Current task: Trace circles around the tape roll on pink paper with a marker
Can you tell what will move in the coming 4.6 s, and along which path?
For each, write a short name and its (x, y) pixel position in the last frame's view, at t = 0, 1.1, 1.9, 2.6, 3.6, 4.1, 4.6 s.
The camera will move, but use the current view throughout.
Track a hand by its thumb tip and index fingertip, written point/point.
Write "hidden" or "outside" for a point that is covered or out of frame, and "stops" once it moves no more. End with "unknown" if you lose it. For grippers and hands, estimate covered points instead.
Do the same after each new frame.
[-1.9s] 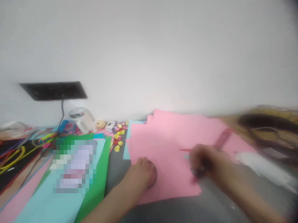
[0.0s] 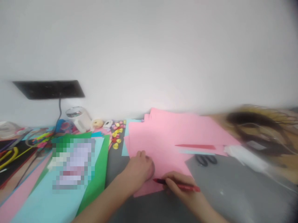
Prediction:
red and black marker pen: (177, 185) (173, 189) (151, 202) (181, 158) (118, 158) (117, 161) (124, 149)
right hand: (166, 179)/(162, 184) (162, 187)/(156, 187) (150, 197)/(145, 198) (169, 159)/(168, 161) (122, 170)/(125, 166) (123, 171)/(125, 166) (124, 157)/(127, 151)

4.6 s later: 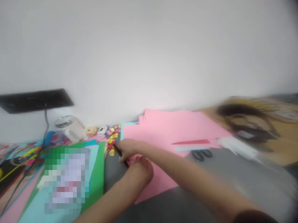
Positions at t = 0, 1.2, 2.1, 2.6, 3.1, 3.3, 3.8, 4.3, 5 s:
red and black marker pen: (121, 155) (192, 170) (184, 173) (184, 174) (184, 173) (184, 173) (185, 174) (193, 149) (161, 138)
thin tape roll: (144, 172) (143, 172) (159, 166) stops
pink paper sheet: (154, 161) (156, 160) (146, 157) (146, 155) stops
left hand: (147, 172)/(148, 167) (137, 187)/(141, 187) (152, 178)/(157, 173) (151, 179)/(155, 163) (156, 179)/(162, 166) (155, 180)/(161, 175) (157, 179)/(161, 177) (156, 182)/(163, 173) (154, 176)/(159, 169)
right hand: (121, 164)/(125, 157) (186, 185)/(181, 167) (176, 180)/(174, 173) (177, 180)/(174, 174) (177, 180)/(174, 174) (177, 180)/(174, 174) (176, 180)/(174, 173) (183, 145)/(174, 145) (155, 136)/(160, 143)

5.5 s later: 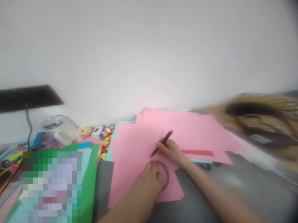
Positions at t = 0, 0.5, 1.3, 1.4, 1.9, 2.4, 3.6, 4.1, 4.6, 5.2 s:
red and black marker pen: (161, 144) (160, 146) (194, 166) (199, 171) (190, 172) (198, 190) (197, 214) (200, 217) outside (165, 221)
left hand: (155, 184)/(158, 175) (157, 187)/(160, 174) (155, 189)/(163, 173) (156, 188)/(163, 175) (158, 189)/(164, 176) (157, 180)/(162, 180) (156, 184)/(160, 177) (156, 185)/(161, 174) (156, 183)/(162, 172) (155, 182)/(161, 172)
right hand: (156, 142)/(160, 150) (153, 145)/(159, 151) (182, 163)/(183, 169) (186, 166)/(183, 170) (180, 168)/(174, 168) (184, 184)/(178, 182) (183, 206)/(177, 203) (185, 208)/(179, 204) (176, 219)/(167, 217) (169, 222)/(160, 219)

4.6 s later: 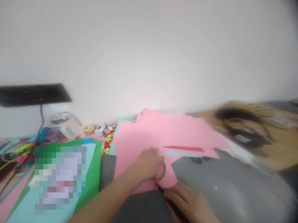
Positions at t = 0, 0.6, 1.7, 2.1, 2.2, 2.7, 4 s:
red and black marker pen: (170, 203) (162, 201) (132, 155) (135, 152) (137, 149) (150, 142) (176, 189)
thin tape roll: (156, 168) (156, 169) (155, 170) (155, 169) (156, 169) (156, 168) (121, 149)
left hand: (155, 173)/(160, 164) (154, 172)/(159, 164) (152, 181)/(158, 163) (153, 181)/(160, 164) (152, 182)/(160, 163) (152, 179)/(160, 164) (121, 153)/(122, 153)
right hand: (171, 200)/(164, 199) (166, 201)/(158, 200) (132, 163)/(137, 157) (134, 157)/(140, 154) (137, 154)/(143, 151) (149, 142)/(154, 144) (177, 192)/(177, 197)

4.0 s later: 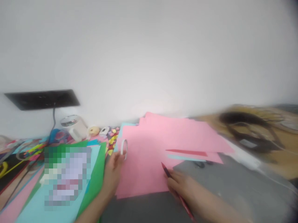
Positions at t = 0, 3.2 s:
red and black marker pen: (178, 192) (181, 147)
thin tape roll: (124, 150) (133, 163)
pink paper sheet: (145, 161) (151, 163)
left hand: (125, 154)/(125, 154) (132, 175)/(134, 171)
right hand: (179, 195)/(179, 200) (176, 144)/(179, 146)

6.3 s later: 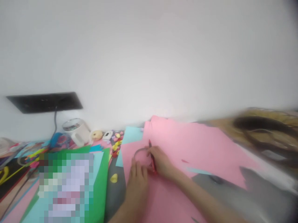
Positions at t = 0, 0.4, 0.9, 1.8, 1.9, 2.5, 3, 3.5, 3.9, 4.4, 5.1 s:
red and black marker pen: (153, 158) (152, 160) (153, 158) (156, 156) (156, 156) (155, 157) (155, 157) (155, 133) (138, 135) (132, 141) (128, 141)
left hand: (139, 178)/(144, 166) (148, 173)/(152, 160) (140, 170)/(148, 155) (143, 171)/(149, 156) (142, 171)/(149, 156) (147, 170)/(151, 158) (144, 168)/(148, 153) (151, 168)/(149, 154) (154, 168)/(149, 155) (154, 167)/(149, 153) (150, 168)/(150, 154)
right hand: (153, 165)/(149, 157) (154, 162)/(148, 159) (152, 161)/(149, 160) (153, 151)/(153, 158) (153, 151)/(153, 157) (154, 150)/(154, 158) (153, 154)/(151, 159) (148, 131)/(144, 135) (133, 141)/(134, 140) (130, 147)/(131, 145) (128, 149)/(130, 146)

